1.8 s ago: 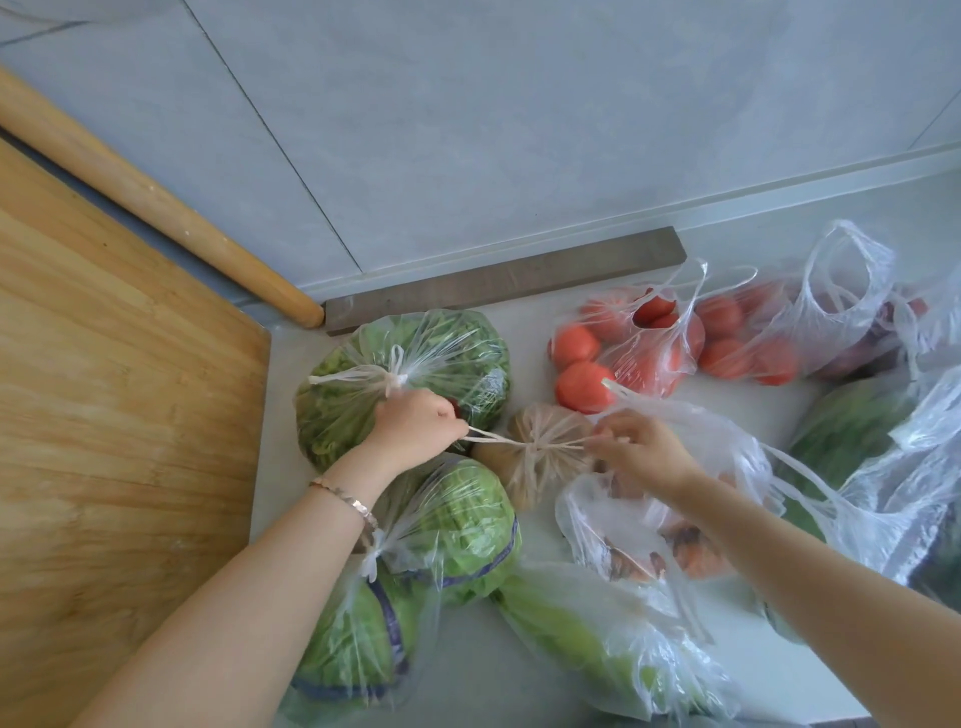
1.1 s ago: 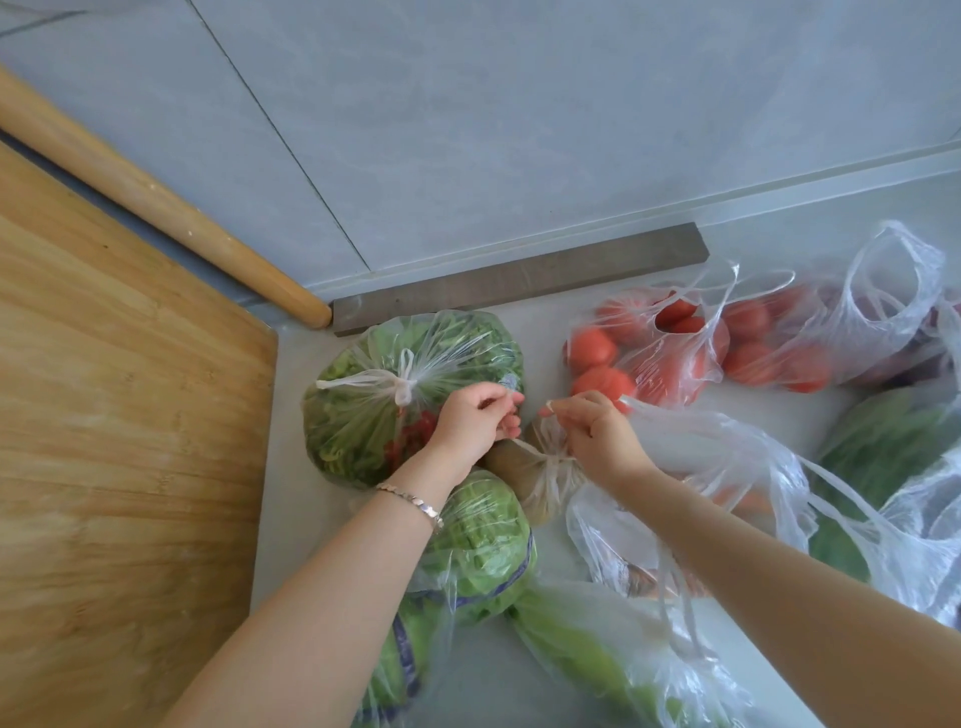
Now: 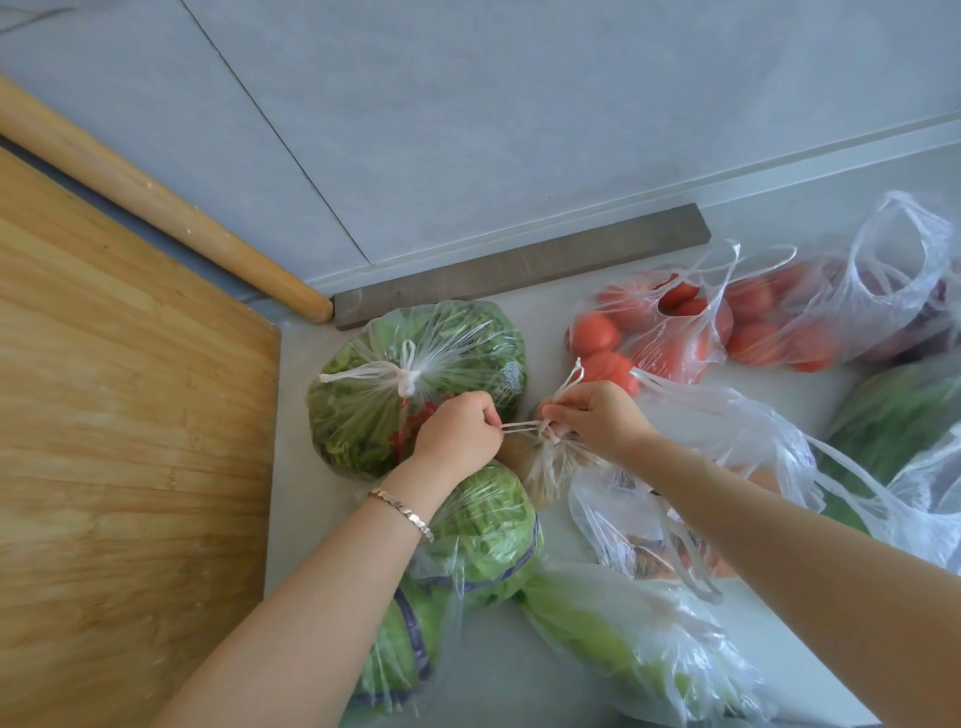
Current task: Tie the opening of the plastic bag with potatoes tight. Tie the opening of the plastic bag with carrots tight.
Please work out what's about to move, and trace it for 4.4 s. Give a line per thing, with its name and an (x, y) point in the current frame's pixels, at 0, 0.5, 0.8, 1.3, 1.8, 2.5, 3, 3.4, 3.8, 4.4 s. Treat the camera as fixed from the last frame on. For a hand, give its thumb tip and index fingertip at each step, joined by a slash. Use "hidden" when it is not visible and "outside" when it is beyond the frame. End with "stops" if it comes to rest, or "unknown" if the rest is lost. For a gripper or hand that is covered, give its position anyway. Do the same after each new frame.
plastic bag of potatoes: (541, 458) (549, 464) (546, 466) (540, 468) (542, 469) (540, 466) (536, 469) (551, 455) (562, 455) (562, 455)
plastic bag of carrots: (691, 507) (691, 507) (691, 507) (691, 507) (691, 507) (691, 507) (691, 507) (691, 507) (770, 576) outside
left hand: (494, 427)/(502, 428) (550, 434)/(549, 437) (557, 433)/(548, 446) (546, 430)/(540, 444) (547, 426)/(546, 439) (539, 420)/(548, 425) (529, 425)/(534, 434) (506, 415)/(528, 407) (627, 542)/(671, 502) (562, 446)/(568, 479)
right hand: (544, 408)/(542, 418) (556, 408)/(553, 422) (535, 427)/(554, 386) (558, 454)/(539, 435) (551, 431)/(545, 424) (557, 441)/(535, 438) (557, 448)/(561, 453) (577, 446)/(576, 440) (721, 511)/(711, 465) (725, 414)/(772, 389)

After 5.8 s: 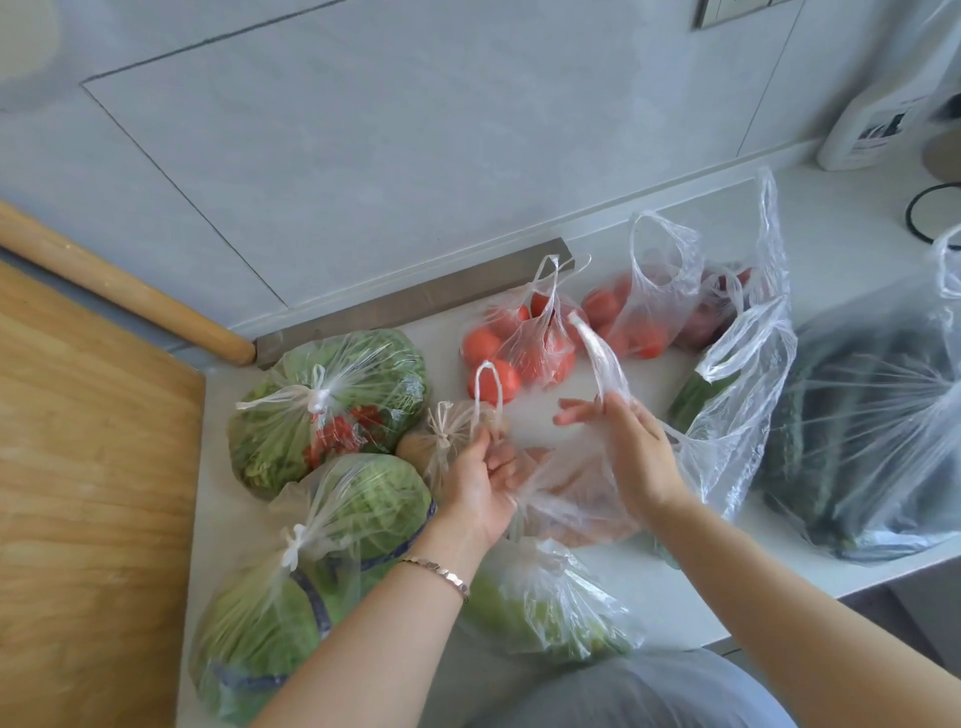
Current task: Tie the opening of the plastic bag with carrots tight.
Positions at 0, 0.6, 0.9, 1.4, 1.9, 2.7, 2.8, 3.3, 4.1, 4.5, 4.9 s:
plastic bag of carrots: (574, 488) (558, 504) (561, 508) (556, 508) (547, 506) (551, 505) (551, 504) (562, 494) (559, 499) (555, 505) (549, 501)
left hand: (482, 421)/(500, 427) (531, 459)/(544, 472) (534, 454)/(547, 460) (538, 462)/(538, 473) (518, 445)/(524, 461) (523, 443)/(529, 465) (522, 433)/(524, 456) (468, 459)/(476, 485) (544, 429)/(552, 440) (524, 426)/(533, 450) (558, 417)/(558, 416)
right hand: (608, 392)/(569, 426) (551, 464)/(539, 486) (528, 481)/(519, 492) (544, 460)/(548, 448) (532, 479)/(524, 453) (543, 469)/(525, 447) (546, 457)/(528, 449) (642, 473)/(635, 485) (567, 459)/(547, 455) (556, 439)/(554, 466) (536, 458)/(570, 497)

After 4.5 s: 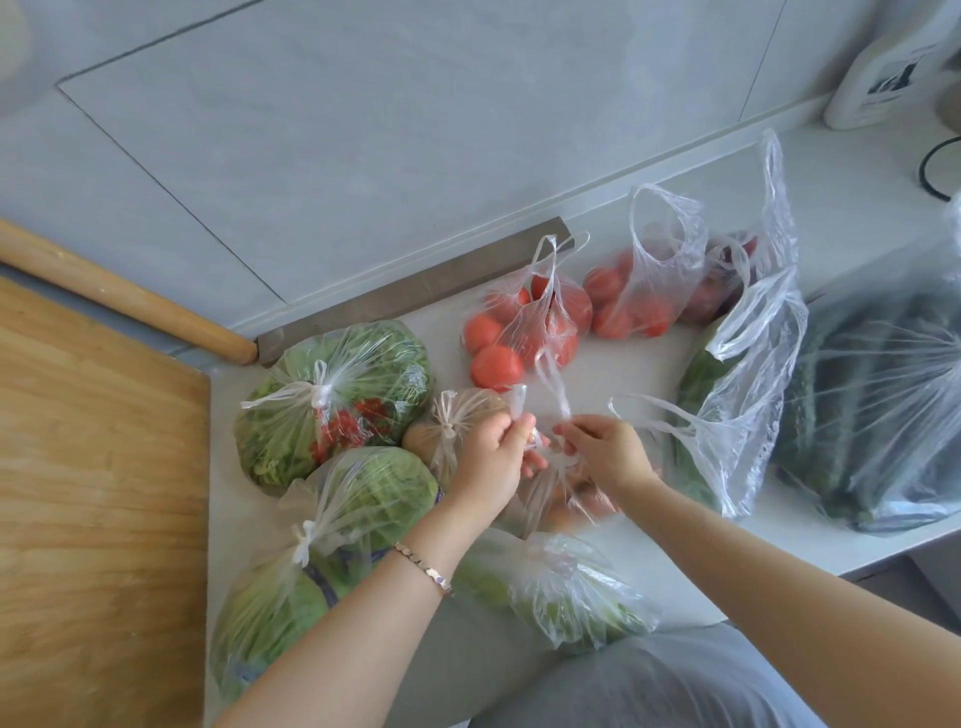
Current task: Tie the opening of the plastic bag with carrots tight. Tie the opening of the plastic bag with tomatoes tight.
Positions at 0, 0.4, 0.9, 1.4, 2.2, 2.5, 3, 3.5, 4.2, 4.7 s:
plastic bag of tomatoes: (527, 329) (527, 329) (527, 329) (527, 329) (527, 329) (527, 329) (527, 329) (527, 329) (527, 329) (545, 319)
left hand: (528, 413)/(539, 436) (563, 402)/(563, 400) (555, 444)/(554, 447) (547, 435)/(552, 437) (545, 442)/(545, 447) (543, 454)/(550, 457) (560, 445)/(561, 450) (548, 445)/(554, 452) (533, 445)/(528, 463) (555, 302)/(541, 287)
right hand: (562, 424)/(561, 451) (542, 444)/(578, 481) (562, 429)/(561, 458) (556, 451)/(551, 428) (555, 455)/(547, 450) (569, 465)/(568, 453) (580, 466)/(547, 456) (561, 471)/(542, 458) (566, 490)/(565, 487) (564, 270)/(574, 253)

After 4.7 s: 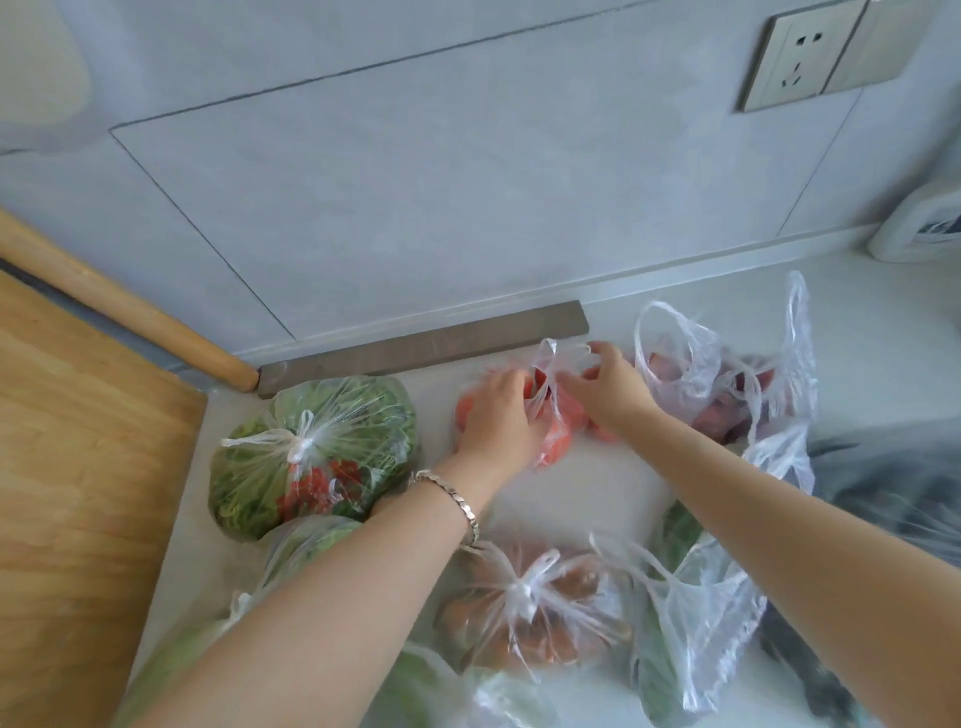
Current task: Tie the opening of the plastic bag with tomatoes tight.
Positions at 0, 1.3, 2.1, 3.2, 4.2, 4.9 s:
plastic bag of tomatoes: (538, 413) (496, 440) (519, 445) (519, 452) (512, 439) (517, 445)
left hand: (547, 403)/(536, 382) (471, 340)/(474, 328) (516, 383)/(516, 383) (511, 375)/(508, 380) (484, 400)/(512, 416) (443, 406)/(461, 390)
right hand: (562, 370)/(578, 352) (560, 376)/(548, 412) (510, 388)/(495, 388) (514, 409)/(507, 392) (512, 419)/(503, 429) (577, 428)/(580, 423)

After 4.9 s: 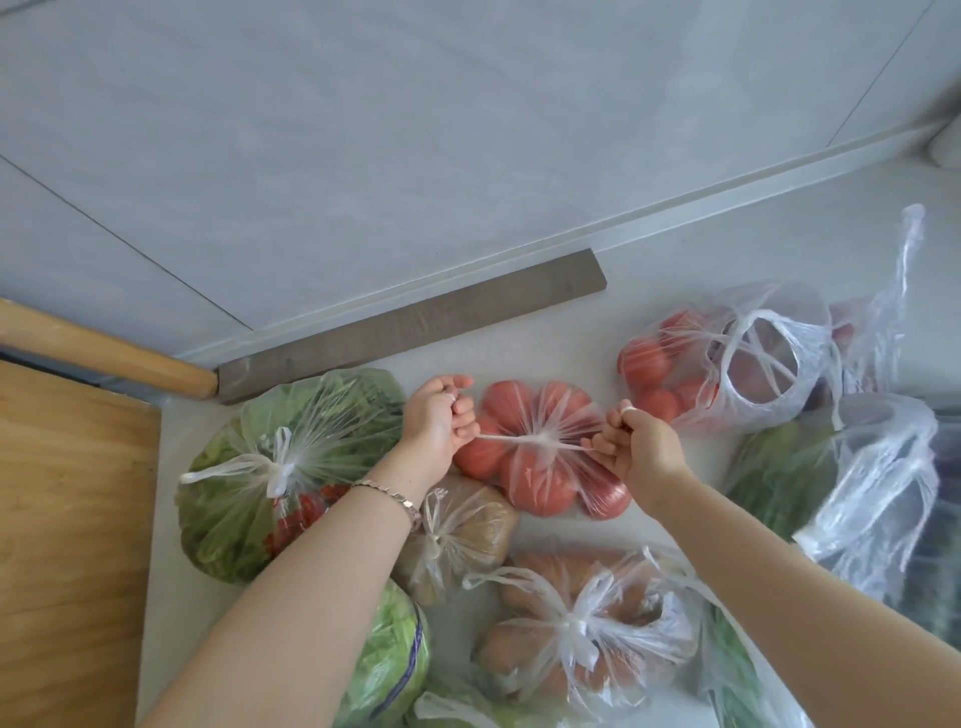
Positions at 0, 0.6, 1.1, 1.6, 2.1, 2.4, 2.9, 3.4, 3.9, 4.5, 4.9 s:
left hand: (447, 407)/(468, 388) (538, 403)/(546, 402) (494, 362)/(505, 342) (518, 387)/(543, 379) (530, 423)/(529, 418) (533, 418)/(531, 429) (529, 425)/(527, 430) (525, 418)/(523, 418) (522, 423)/(526, 425) (502, 419)/(506, 425) (610, 416)/(621, 400)
right hand: (613, 422)/(622, 422) (567, 373)/(561, 363) (526, 404)/(524, 435) (521, 413)/(526, 447) (541, 403)/(532, 424) (529, 405)/(549, 396) (531, 431)/(520, 419) (532, 432)/(535, 425) (528, 435)/(517, 428) (540, 448)/(530, 456) (707, 388)/(683, 379)

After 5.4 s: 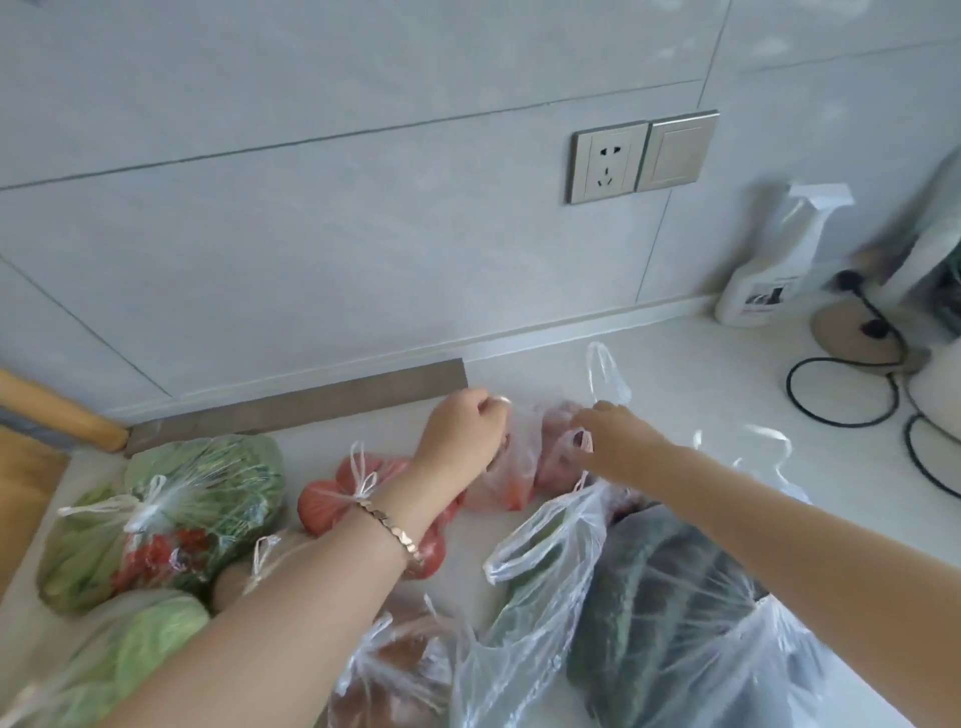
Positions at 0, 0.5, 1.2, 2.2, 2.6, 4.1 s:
plastic bag of tomatoes: (510, 462) (529, 465) (512, 447) (516, 529) (493, 555) (507, 567)
left hand: (497, 400)/(494, 438) (487, 443)/(534, 439) (476, 407)/(483, 389) (462, 467)/(476, 474) (454, 503)/(460, 477) (514, 512)/(487, 527)
right hand: (575, 440)/(561, 416) (531, 441)/(540, 462) (556, 403)/(540, 415) (538, 418)/(537, 435) (507, 477)/(496, 469) (510, 495)/(505, 487)

